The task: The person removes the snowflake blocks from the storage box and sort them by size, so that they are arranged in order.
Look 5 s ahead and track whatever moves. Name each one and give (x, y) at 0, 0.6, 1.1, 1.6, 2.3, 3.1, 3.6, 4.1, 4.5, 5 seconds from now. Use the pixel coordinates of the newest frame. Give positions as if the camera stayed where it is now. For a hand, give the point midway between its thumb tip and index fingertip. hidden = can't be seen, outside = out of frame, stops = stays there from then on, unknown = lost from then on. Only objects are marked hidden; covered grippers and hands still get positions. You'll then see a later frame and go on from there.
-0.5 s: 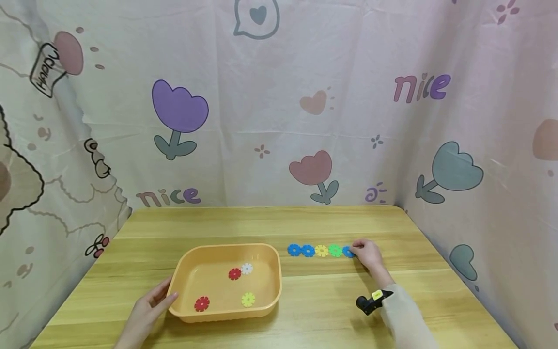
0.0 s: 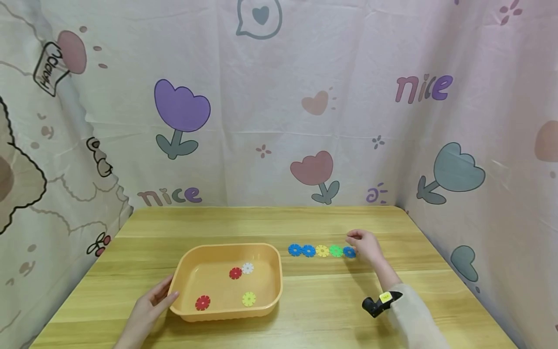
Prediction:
yellow snowflake block: (248, 299) (248, 299) (248, 299) (248, 299) (247, 298) (244, 294) (241, 276) (263, 259) (291, 250) (331, 245)
right hand: (343, 239) (298, 232) (250, 259) (237, 288) (240, 305) (238, 296) (234, 277) (257, 258) (287, 250) (329, 246)

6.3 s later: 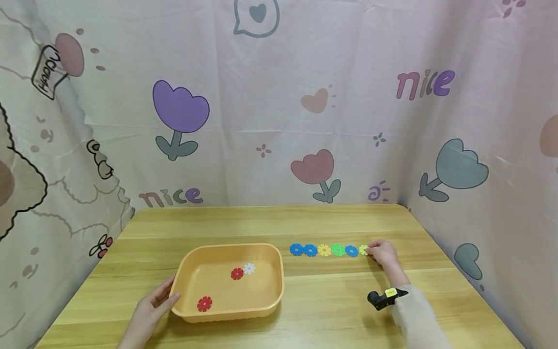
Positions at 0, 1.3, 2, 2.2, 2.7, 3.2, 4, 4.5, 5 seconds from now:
right hand: (365, 253) (358, 239) (306, 231) (286, 234) (244, 257) (238, 266) (241, 282) (240, 283) (238, 278)

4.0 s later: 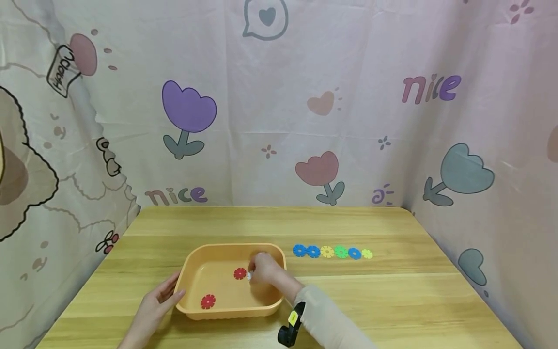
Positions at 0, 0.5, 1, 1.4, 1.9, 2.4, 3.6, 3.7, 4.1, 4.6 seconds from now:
white snowflake block: (250, 274) (251, 275) (249, 277) (254, 261) (295, 249) (346, 251) (378, 252) stops
right hand: (245, 281) (244, 281) (241, 277) (248, 260) (291, 249) (344, 251) (379, 254) (379, 254) (379, 252) (364, 242)

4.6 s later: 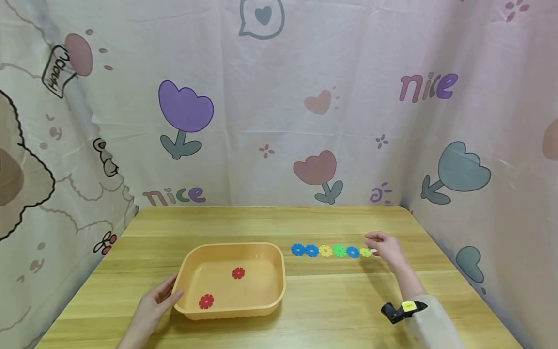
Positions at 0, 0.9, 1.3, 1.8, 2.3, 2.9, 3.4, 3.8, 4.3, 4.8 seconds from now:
red snowflake block: (238, 273) (238, 273) (238, 273) (238, 273) (238, 272) (239, 273) (238, 272) (249, 254) (289, 242) (339, 238)
right hand: (362, 241) (272, 248) (241, 258) (230, 269) (228, 274) (232, 278) (232, 271) (243, 253) (284, 241) (336, 238)

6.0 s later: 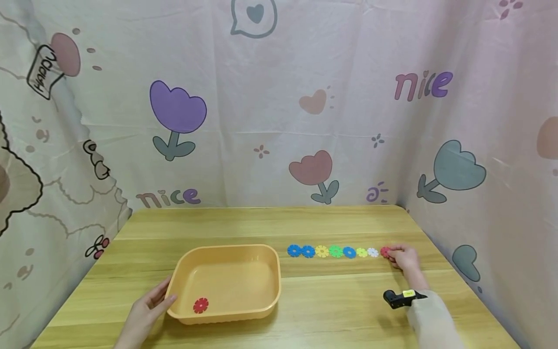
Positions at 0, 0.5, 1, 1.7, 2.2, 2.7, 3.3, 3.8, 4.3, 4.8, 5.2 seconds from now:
red snowflake block: (201, 305) (201, 305) (201, 305) (201, 305) (201, 305) (201, 305) (201, 305) (200, 306) (200, 302) (206, 293) (221, 278)
right hand: (386, 255) (388, 255) (379, 241) (308, 232) (247, 251) (208, 273) (193, 294) (192, 304) (192, 310) (199, 299) (214, 280)

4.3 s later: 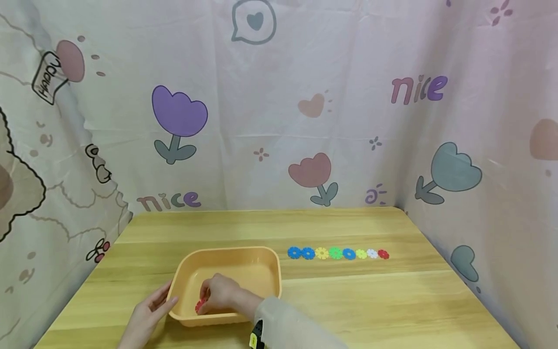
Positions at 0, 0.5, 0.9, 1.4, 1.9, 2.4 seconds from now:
red snowflake block: (201, 304) (208, 295) (223, 280) (269, 256) (332, 247) hidden
right hand: (193, 312) (200, 301) (215, 282) (263, 257) (328, 248) unknown

